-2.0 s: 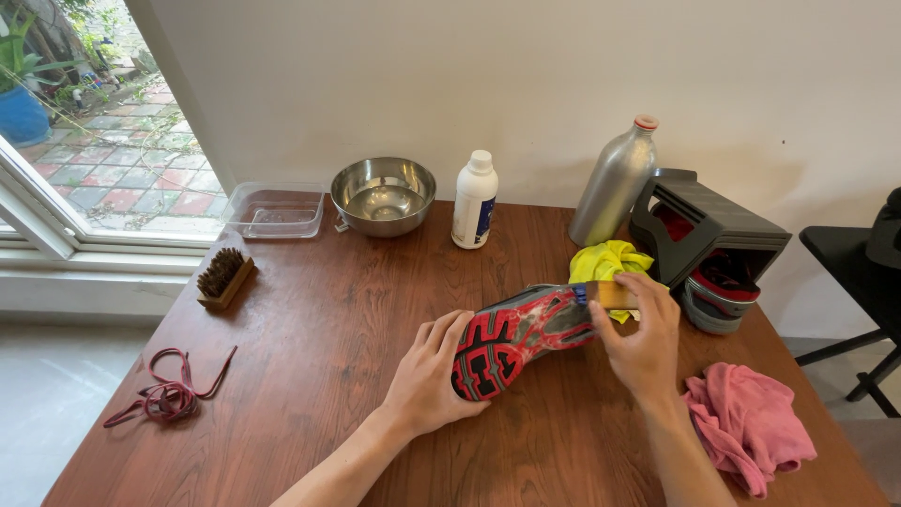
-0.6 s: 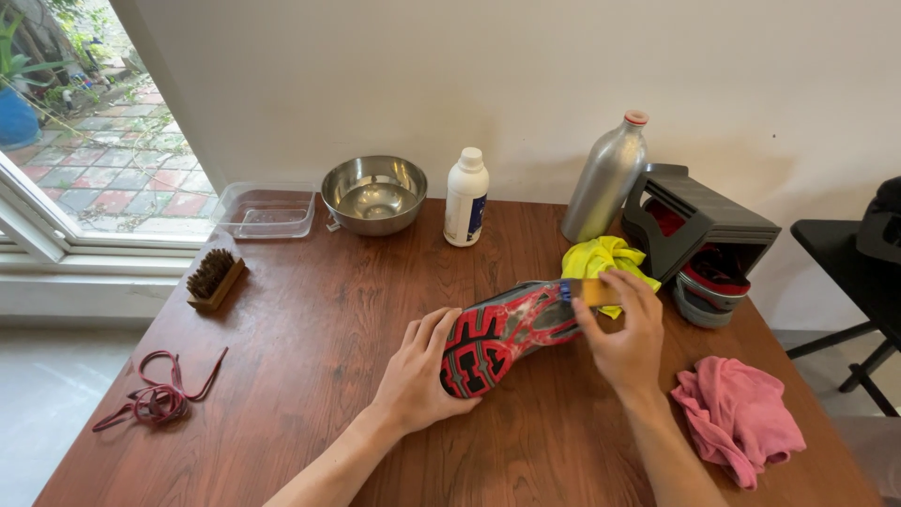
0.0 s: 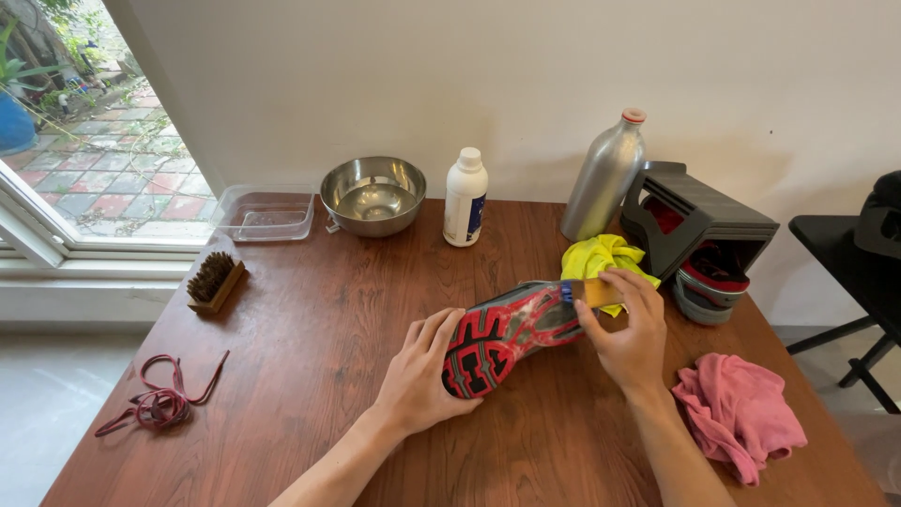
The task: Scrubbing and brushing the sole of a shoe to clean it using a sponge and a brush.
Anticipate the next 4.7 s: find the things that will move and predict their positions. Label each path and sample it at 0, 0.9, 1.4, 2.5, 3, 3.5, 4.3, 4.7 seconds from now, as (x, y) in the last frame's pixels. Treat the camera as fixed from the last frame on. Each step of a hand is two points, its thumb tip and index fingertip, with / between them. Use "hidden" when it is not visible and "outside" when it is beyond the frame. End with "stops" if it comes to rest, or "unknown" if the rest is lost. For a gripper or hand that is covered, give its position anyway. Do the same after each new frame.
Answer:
wooden scrub brush with blue bristles: (594, 292) (583, 298) (553, 312) (553, 315) (560, 311) (559, 310) (555, 308) (589, 295)
right hand: (577, 303)/(599, 277) (569, 311)/(586, 283) (540, 329)/(557, 291) (539, 332)/(553, 294) (545, 325)/(561, 292) (546, 325)/(560, 292) (541, 327)/(559, 289) (575, 305)/(593, 279)

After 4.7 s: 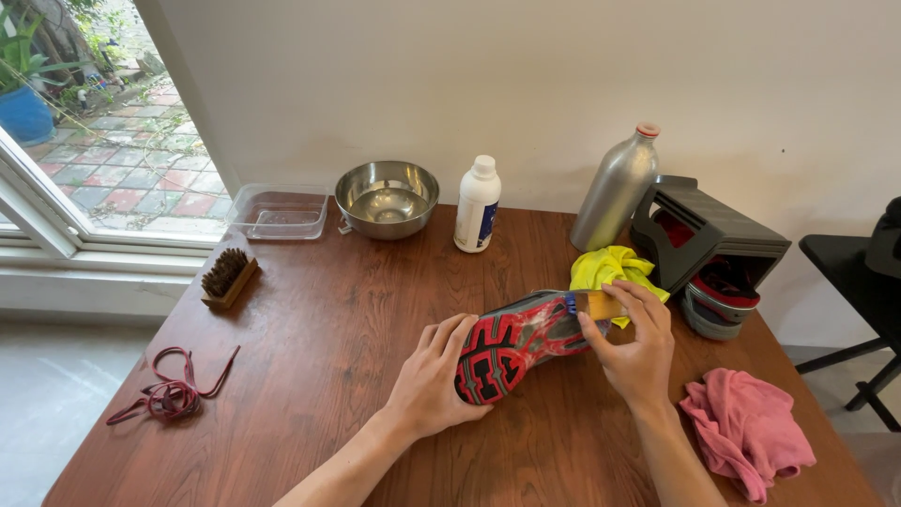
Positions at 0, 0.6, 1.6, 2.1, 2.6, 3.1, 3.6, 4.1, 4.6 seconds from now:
wooden scrub brush with blue bristles: (600, 304) (613, 301) (607, 303) (590, 308) (593, 307) (567, 317) (569, 318) (569, 314) (613, 300)
right hand: (585, 314)/(604, 288) (598, 311)/(617, 286) (594, 312)/(613, 288) (574, 322)/(593, 292) (575, 321)/(597, 291) (554, 330)/(572, 300) (555, 331)/(571, 300) (556, 327)/(579, 296) (597, 310)/(620, 286)

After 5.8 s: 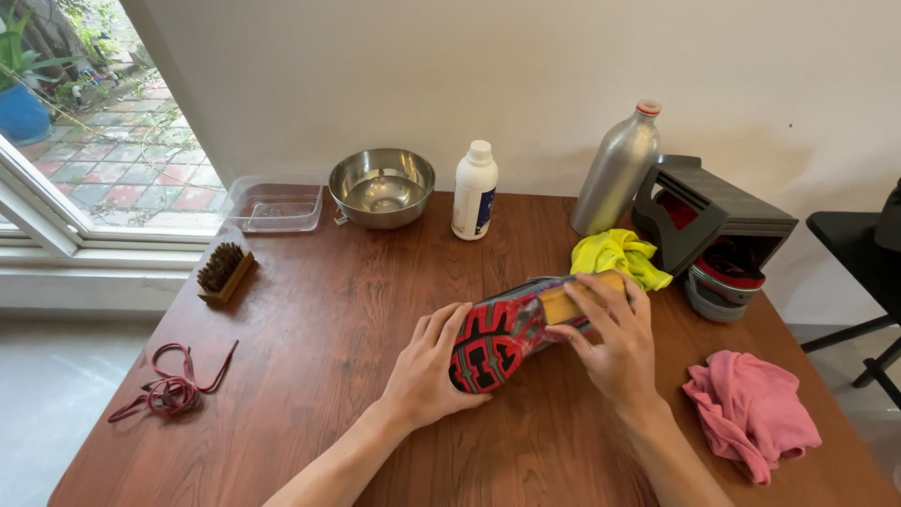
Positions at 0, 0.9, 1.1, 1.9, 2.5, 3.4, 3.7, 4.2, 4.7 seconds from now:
wooden scrub brush with blue bristles: (574, 299) (541, 338) (574, 311) (525, 337) (520, 336) (595, 299) (600, 298) (597, 301) (581, 311)
left hand: (489, 399)/(468, 305) (486, 396)/(463, 302) (487, 398)/(464, 302) (487, 397)/(465, 305) (483, 395)/(464, 304) (480, 395)/(463, 304) (479, 394)/(462, 302) (467, 391)/(451, 295) (468, 392)/(449, 296)
right hand: (559, 322)/(570, 286) (545, 359)/(543, 312) (562, 332)/(575, 288) (524, 356)/(531, 307) (521, 350)/(533, 303) (582, 316)/(604, 280) (586, 315)/(607, 277) (582, 317)/(595, 285) (594, 329)/(583, 299)

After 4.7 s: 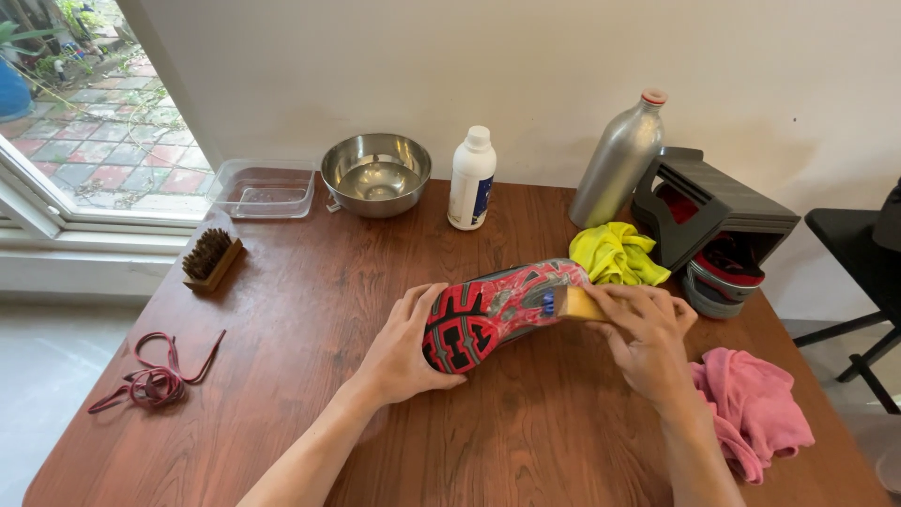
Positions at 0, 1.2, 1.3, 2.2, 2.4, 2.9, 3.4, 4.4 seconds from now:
gray sneaker with red and black sole: (500, 307) (498, 307) (498, 308) (510, 318) (511, 316) (511, 317) (512, 318) (517, 322)
wooden scrub brush with blue bristles: (580, 304) (540, 332) (558, 313) (551, 320) (586, 292) (584, 290) (567, 302) (583, 303)
left hand: (462, 384)/(445, 286) (468, 382)/(448, 287) (468, 383)/(449, 287) (478, 392)/(463, 298) (478, 391)/(466, 301) (478, 390)/(466, 299) (479, 389)/(466, 300) (486, 392)/(476, 310)
right hand: (592, 323)/(582, 292) (557, 340)/(535, 315) (566, 331)/(554, 300) (543, 333)/(561, 295) (580, 314)/(598, 278) (599, 316)/(598, 278) (588, 320)/(582, 285) (554, 325)/(568, 292)

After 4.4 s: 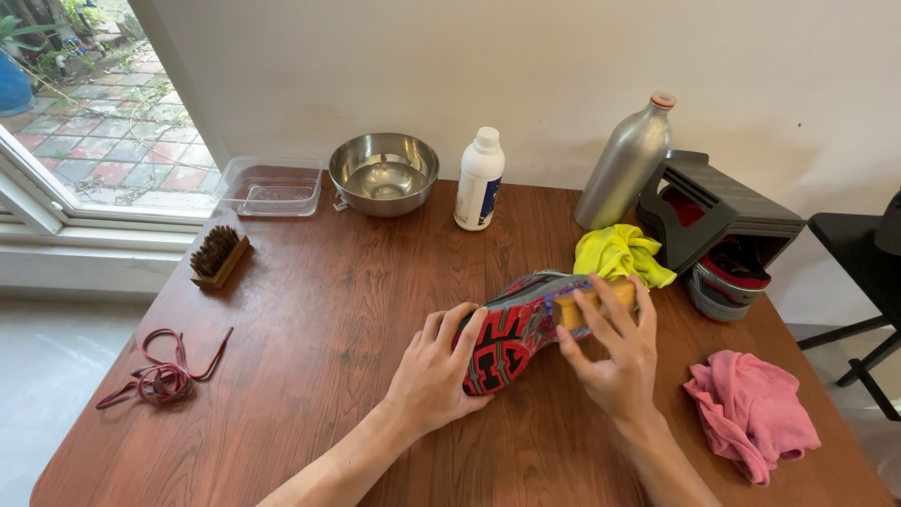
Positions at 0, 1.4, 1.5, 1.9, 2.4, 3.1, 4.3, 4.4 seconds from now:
wooden scrub brush with blue bristles: (590, 306) (570, 296) (560, 309) (563, 302) (580, 290) (575, 304) (580, 303) (547, 324)
left hand: (492, 394)/(484, 311) (480, 384)/(476, 295) stops
right hand: (561, 327)/(575, 295) (544, 330)/(553, 297) (538, 339)/(544, 306) (536, 333)/(543, 300) (578, 313)/(578, 277) (562, 326)/(581, 279) (563, 321)/(589, 278) (540, 335)/(559, 291)

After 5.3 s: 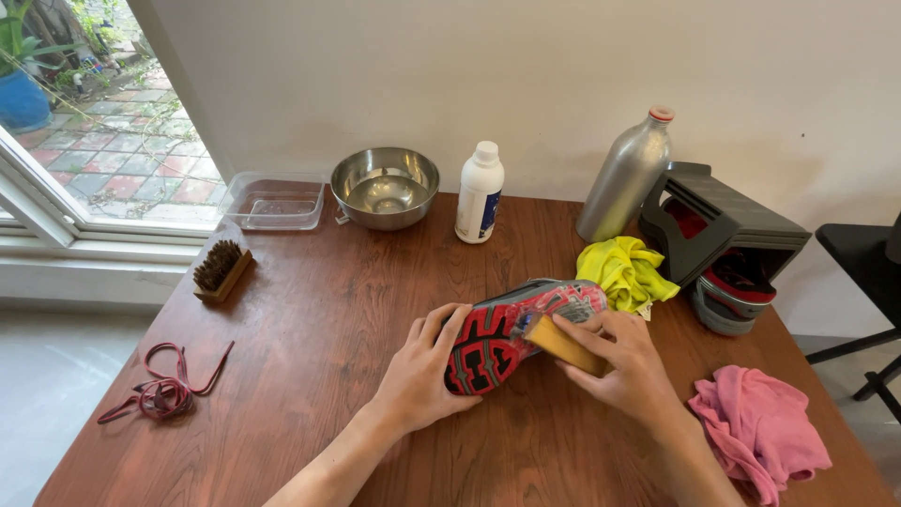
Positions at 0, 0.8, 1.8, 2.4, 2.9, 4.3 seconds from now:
wooden scrub brush with blue bristles: (562, 344) (545, 347) (593, 310) (554, 339) (556, 331) (594, 306)
right hand: (559, 362)/(557, 317) (541, 368)/(546, 322) (582, 323)/(606, 287) (557, 360)/(558, 320) (548, 351)/(567, 305) (577, 318)/(602, 285)

